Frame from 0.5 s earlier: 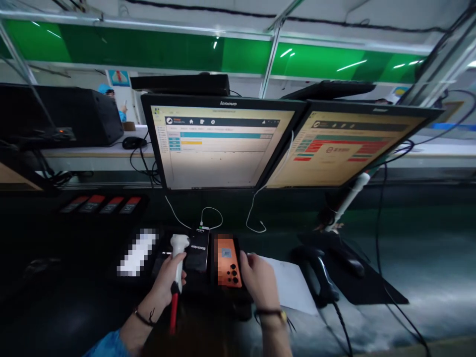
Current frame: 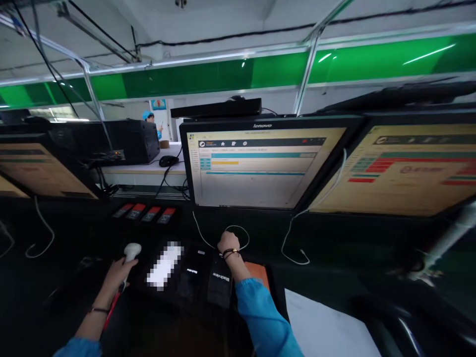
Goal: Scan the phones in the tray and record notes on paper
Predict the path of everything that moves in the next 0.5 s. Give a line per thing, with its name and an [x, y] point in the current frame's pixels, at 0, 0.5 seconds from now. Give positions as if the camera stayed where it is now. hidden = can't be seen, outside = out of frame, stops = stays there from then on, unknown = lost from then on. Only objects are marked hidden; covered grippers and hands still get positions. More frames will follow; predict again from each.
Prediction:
white barcode scanner with red cord: [129, 260] [141, 268]

